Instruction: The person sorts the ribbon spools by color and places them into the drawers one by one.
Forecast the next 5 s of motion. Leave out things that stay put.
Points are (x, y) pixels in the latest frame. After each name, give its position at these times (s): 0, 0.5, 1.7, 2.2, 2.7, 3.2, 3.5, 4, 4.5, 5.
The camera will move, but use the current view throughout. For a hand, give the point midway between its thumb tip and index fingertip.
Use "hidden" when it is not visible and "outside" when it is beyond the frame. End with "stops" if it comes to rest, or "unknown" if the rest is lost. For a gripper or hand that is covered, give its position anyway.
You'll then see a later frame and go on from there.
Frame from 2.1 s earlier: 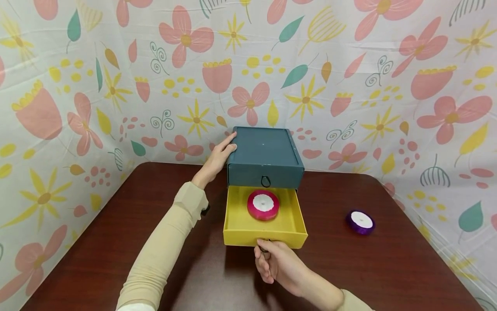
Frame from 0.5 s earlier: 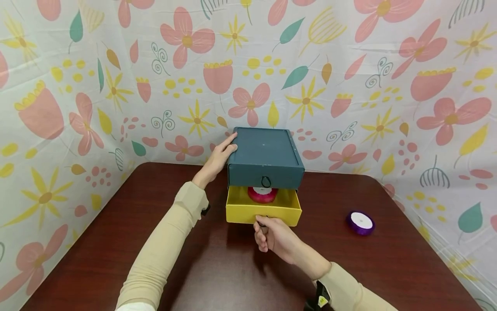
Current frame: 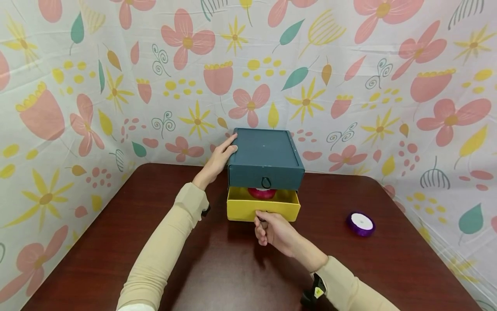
yellow drawer with black loop handle: (247, 219) (247, 219) (247, 219) (247, 219) (247, 219) (261, 215) (260, 214) (260, 214) (260, 218) (260, 223)
right hand: (264, 219) (264, 215) (264, 207) (264, 205) (266, 228) (258, 218) (259, 219) (260, 221) (260, 229) (261, 238)

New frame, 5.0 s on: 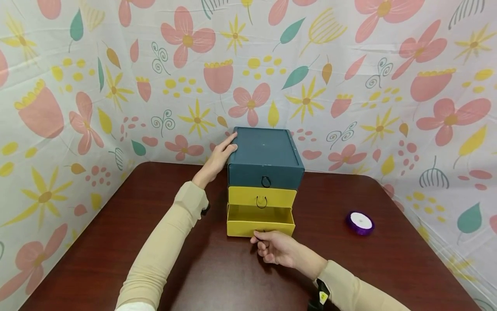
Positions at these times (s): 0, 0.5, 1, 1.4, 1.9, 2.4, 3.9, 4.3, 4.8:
yellow drawer with black loop handle: (260, 222) (261, 227) (262, 230) (262, 233) stops
purple ribbon spool: (360, 223) (360, 223) (360, 223) (360, 223) (360, 223) (360, 223) (359, 221) (355, 220) (339, 217)
right hand: (261, 237) (262, 247) (263, 255) (262, 261) (262, 269) (300, 217) (356, 215) (353, 215) (337, 214)

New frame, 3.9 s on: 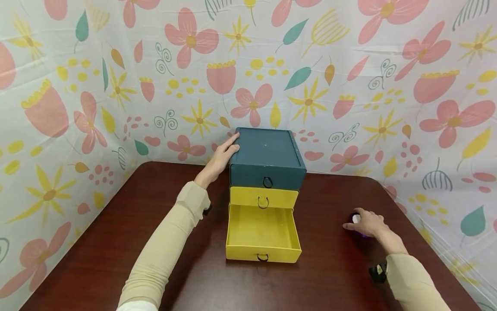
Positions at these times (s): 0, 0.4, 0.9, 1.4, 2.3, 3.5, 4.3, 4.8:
purple ribbon spool: (361, 223) (357, 222) (341, 218) (321, 218) (284, 221) (264, 225) stops
right hand: (358, 217) (355, 216) (339, 215) (318, 214) (283, 219) (263, 225) (270, 245) (273, 276)

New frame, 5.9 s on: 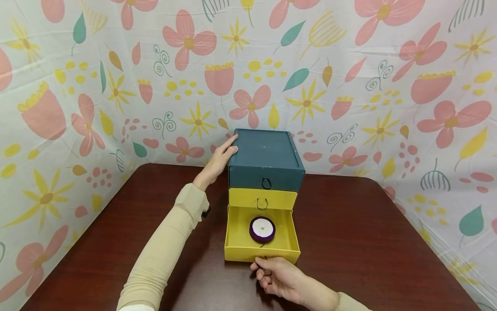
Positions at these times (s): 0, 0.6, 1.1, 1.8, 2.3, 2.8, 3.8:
yellow drawer with black loop handle: (262, 238) (262, 238) (262, 237) (262, 233) (262, 228) (261, 224) hidden
purple ribbon spool: (262, 230) (262, 230) (262, 230) (263, 222) (263, 216) (262, 212) hidden
right hand: (261, 264) (261, 264) (262, 263) (262, 252) (262, 243) (261, 235) unknown

